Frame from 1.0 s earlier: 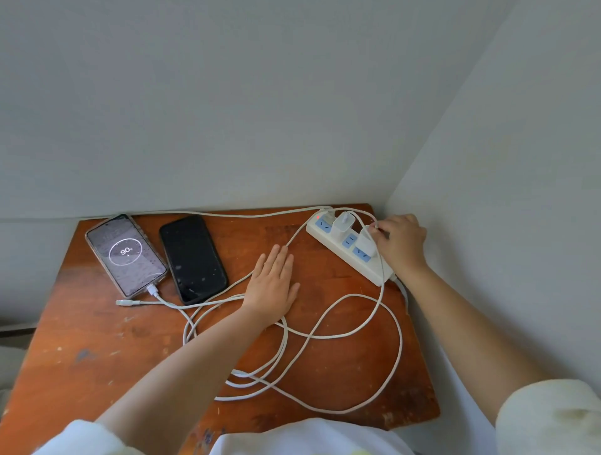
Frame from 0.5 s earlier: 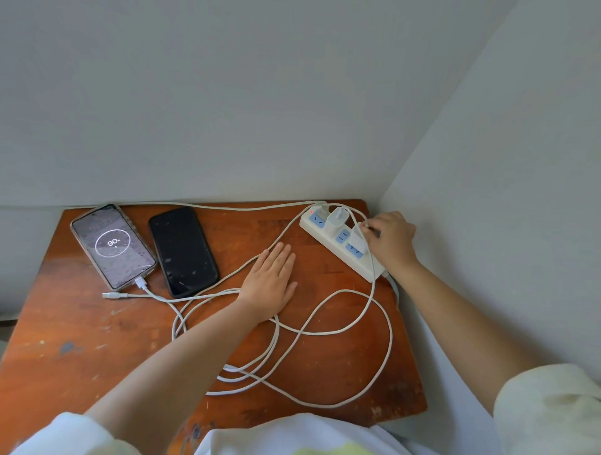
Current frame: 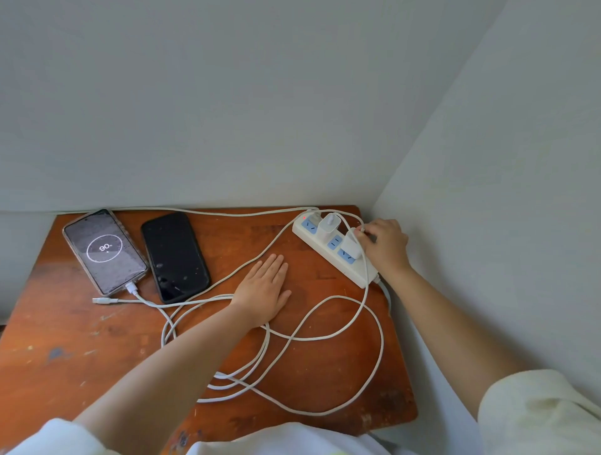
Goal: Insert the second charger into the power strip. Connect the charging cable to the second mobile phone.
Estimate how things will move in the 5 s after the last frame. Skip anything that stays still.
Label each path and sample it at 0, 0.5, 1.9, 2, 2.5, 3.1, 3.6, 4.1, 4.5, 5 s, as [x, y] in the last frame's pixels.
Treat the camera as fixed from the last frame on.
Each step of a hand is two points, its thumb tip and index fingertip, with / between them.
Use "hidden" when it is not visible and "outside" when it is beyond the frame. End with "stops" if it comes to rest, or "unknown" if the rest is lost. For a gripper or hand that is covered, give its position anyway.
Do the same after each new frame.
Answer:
white charging cable: [263, 356] [263, 356] [263, 356] [263, 356] [263, 356] [310, 316] [297, 336] [297, 333] [292, 338] [290, 359]
left hand: [292, 285]/[288, 255] [292, 286]/[286, 256] [287, 285]/[285, 257] [269, 294]/[269, 264] [86, 365]/[88, 330] [71, 368]/[71, 331] [66, 369]/[73, 331] [68, 367]/[70, 330] [84, 356]/[84, 320] [97, 348]/[96, 309]
right hand: [357, 227]/[360, 229] [357, 234]/[360, 234] [348, 264]/[352, 233] [362, 267]/[363, 245] [229, 350]/[219, 336] [158, 316]/[160, 292] [159, 326]/[152, 323] [142, 320]/[146, 302] [135, 311]/[134, 295] [176, 294]/[179, 307]

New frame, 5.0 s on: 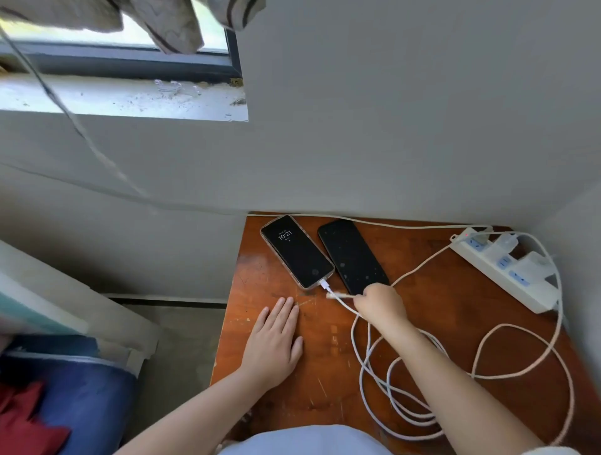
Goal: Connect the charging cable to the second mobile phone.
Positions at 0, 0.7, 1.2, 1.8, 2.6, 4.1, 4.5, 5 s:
black-cased phone: [353, 256] [352, 258] [351, 258] [326, 250] [313, 275] [355, 258] [363, 251] [362, 249]
white charging cable: [408, 375] [436, 375] [430, 391] [427, 377] [418, 378] [418, 386] stops
left hand: [304, 329]/[298, 296] [353, 278]/[373, 250] [345, 282]/[388, 254] [335, 288]/[351, 219] [328, 309]/[342, 240] [344, 284]/[391, 256] [354, 270]/[393, 255] [351, 276]/[370, 253]
right hand: [359, 293]/[361, 305] [433, 275]/[433, 269] [401, 292]/[399, 286] [387, 268]/[386, 257] [380, 304]/[372, 298] [394, 338]/[390, 325] [398, 307]/[393, 298] [393, 304]/[390, 298]

